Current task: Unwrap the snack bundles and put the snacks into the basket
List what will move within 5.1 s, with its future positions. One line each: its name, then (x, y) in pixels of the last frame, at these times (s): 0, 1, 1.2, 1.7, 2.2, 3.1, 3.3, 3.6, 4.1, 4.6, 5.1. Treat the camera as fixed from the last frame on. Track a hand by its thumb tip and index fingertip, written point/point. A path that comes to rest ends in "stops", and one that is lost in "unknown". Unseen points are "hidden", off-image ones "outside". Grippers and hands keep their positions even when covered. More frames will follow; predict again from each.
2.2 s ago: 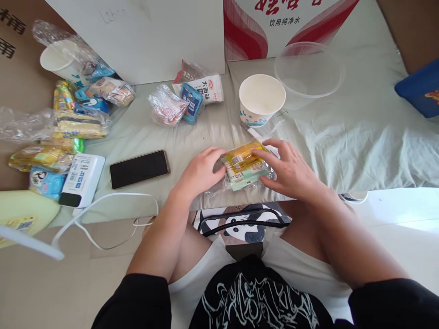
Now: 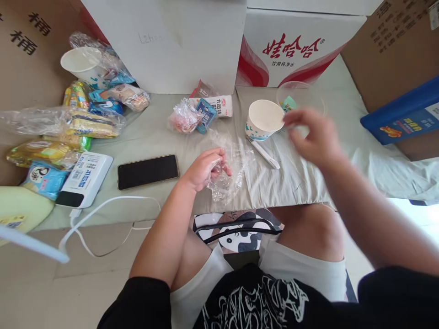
large clear plastic wrap: (228, 169) (249, 160) (247, 156) (238, 162) (244, 168) (243, 159) (252, 161) (275, 216) (241, 170) (266, 171) (240, 181)
left hand: (226, 160)/(221, 162) (227, 146)/(225, 142) (212, 140)/(211, 152) (187, 131)/(190, 149) (209, 150)/(205, 149) (205, 150)/(202, 144) (207, 160)/(205, 139) (223, 175)/(231, 156) (206, 143)/(216, 133) (273, 197)/(257, 152) (236, 154)/(234, 155)
right hand: (284, 133)/(279, 122) (284, 139)/(284, 155) (286, 138)/(284, 157) (299, 138)/(294, 161) (287, 141)/(286, 150) (284, 144)/(291, 148) (314, 145)/(300, 141) (276, 150)/(251, 163) (252, 164)/(252, 168) (252, 159)/(251, 160) (249, 160)/(247, 159)

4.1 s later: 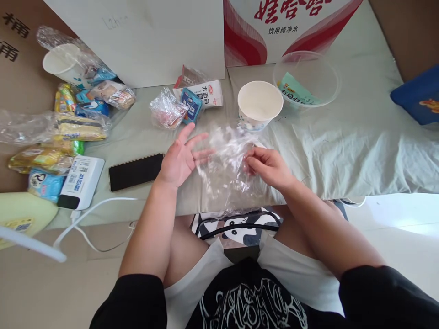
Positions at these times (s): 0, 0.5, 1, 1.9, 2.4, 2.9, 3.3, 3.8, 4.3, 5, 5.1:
large clear plastic wrap: (228, 169) (260, 168) (229, 181) (230, 163) (229, 157) (235, 163) (232, 148) (241, 146) (246, 145) (248, 136) (249, 135)
left hand: (180, 143)/(201, 128) (265, 199)/(248, 147) (222, 152)/(223, 151) (215, 151)/(206, 143) (222, 155)/(219, 151) (207, 150)/(210, 157) (198, 152)/(193, 145) (242, 153)/(237, 140) (240, 140)/(233, 142) (247, 140)/(235, 131) (248, 142)/(235, 131)
right hand: (242, 161)/(244, 165) (246, 155)/(246, 154) (238, 158)/(238, 155) (246, 152)/(255, 132) (241, 155)/(243, 154) (262, 145)/(257, 160) (251, 146)/(262, 136) (245, 153)/(253, 158) (247, 145)/(255, 136) (257, 146)/(262, 148) (257, 148)/(262, 151)

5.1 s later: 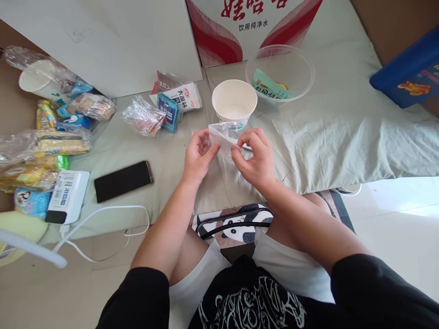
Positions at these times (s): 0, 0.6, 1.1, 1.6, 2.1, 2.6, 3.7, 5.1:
large clear plastic wrap: (224, 136) (221, 150) (220, 149) (220, 153) (219, 160) (222, 163) (224, 150) hidden
left hand: (222, 143)/(213, 133) (214, 144)/(219, 153) (222, 152)/(216, 138) (220, 152)/(205, 149) (218, 163)/(211, 159) (213, 164)/(206, 164) (220, 154)/(219, 146) (244, 97)/(242, 102)
right hand: (232, 149)/(237, 151) (228, 143)/(240, 141) (221, 150)/(226, 149) (220, 148)/(232, 138) (222, 162)/(229, 160) (222, 159)/(230, 158) (225, 143)/(227, 143) (236, 146)/(233, 157)

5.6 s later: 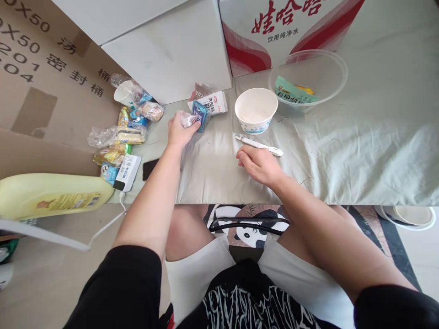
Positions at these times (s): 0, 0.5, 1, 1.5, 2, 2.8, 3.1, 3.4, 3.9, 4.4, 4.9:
pink snack packets: (187, 119) (195, 144) (226, 157) (217, 161) (220, 159) (223, 158) (222, 150) (224, 155) (213, 147) (214, 148) (195, 140)
small clear plastic wrap: (185, 118) (195, 141) (217, 152) (215, 159) (220, 156) (223, 155) (222, 148) (225, 153) (213, 145) (215, 146) (195, 139)
white utility knife: (259, 144) (259, 144) (259, 144) (259, 144) (259, 144) (259, 144) (259, 144) (249, 143) (247, 143) (223, 151) (236, 152)
left hand: (196, 125)/(187, 114) (217, 162)/(211, 147) (218, 168)/(209, 141) (214, 153)/(217, 146) (212, 152)/(226, 149) (226, 157)/(228, 157) (227, 155)/(227, 154) (228, 158)/(216, 138) (218, 153)/(203, 144) (220, 153)/(202, 141) (194, 144)/(191, 140)
right hand: (239, 153)/(238, 162) (238, 146)/(236, 145) (223, 163)/(228, 152) (226, 175)/(227, 164) (229, 165)/(227, 163) (233, 159)/(228, 159) (231, 163)/(228, 162) (245, 153)/(241, 152) (248, 151)/(249, 154) (232, 157)/(235, 166) (246, 155)/(247, 160)

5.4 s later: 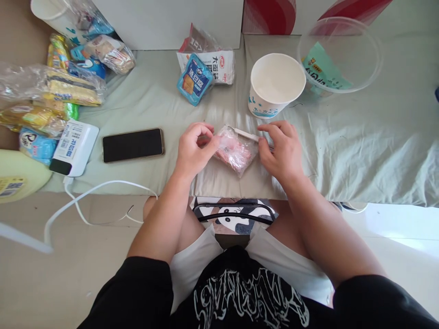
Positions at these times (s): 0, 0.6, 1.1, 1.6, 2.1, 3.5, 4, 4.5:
pink snack packets: (234, 149) (221, 139) (221, 139) (217, 141) (215, 143) (244, 144) (243, 141) hidden
small clear plastic wrap: (235, 148) (225, 138) (225, 140) (221, 150) (222, 155) (233, 152) (203, 146) (220, 134)
left hand: (221, 137)/(211, 137) (189, 128)/(180, 111) (198, 133)/(196, 128) (207, 166)/(208, 174) (208, 149)/(209, 136) (228, 140)/(223, 143) (190, 123)/(187, 128) (196, 119)/(192, 124)
right hand: (260, 139)/(255, 131) (277, 135)/(272, 122) (245, 149)/(246, 129) (274, 141)/(266, 138) (240, 161)/(236, 163) (229, 162)/(246, 144) (261, 154)/(257, 140) unknown

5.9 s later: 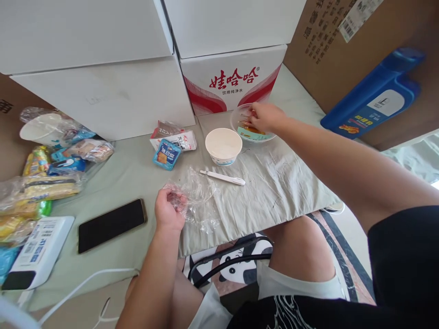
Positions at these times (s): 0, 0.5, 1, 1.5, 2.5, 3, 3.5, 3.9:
small clear plastic wrap: (195, 201) (188, 189) (184, 188) (182, 189) (193, 202) (197, 191) (193, 196) (197, 200)
left hand: (173, 188)/(172, 193) (170, 186)/(170, 193) (170, 188)/(170, 195) (171, 187)/(171, 194) (172, 188)/(170, 194) (179, 186)/(177, 190) (206, 219)/(199, 211) (183, 211)/(190, 214)
right hand: (251, 116)/(249, 112) (243, 114)/(252, 107) (259, 114)/(256, 113) (253, 125)/(259, 123) (215, 205)/(210, 203) (213, 206)/(210, 207) (224, 194)/(223, 199) (208, 221)/(205, 210)

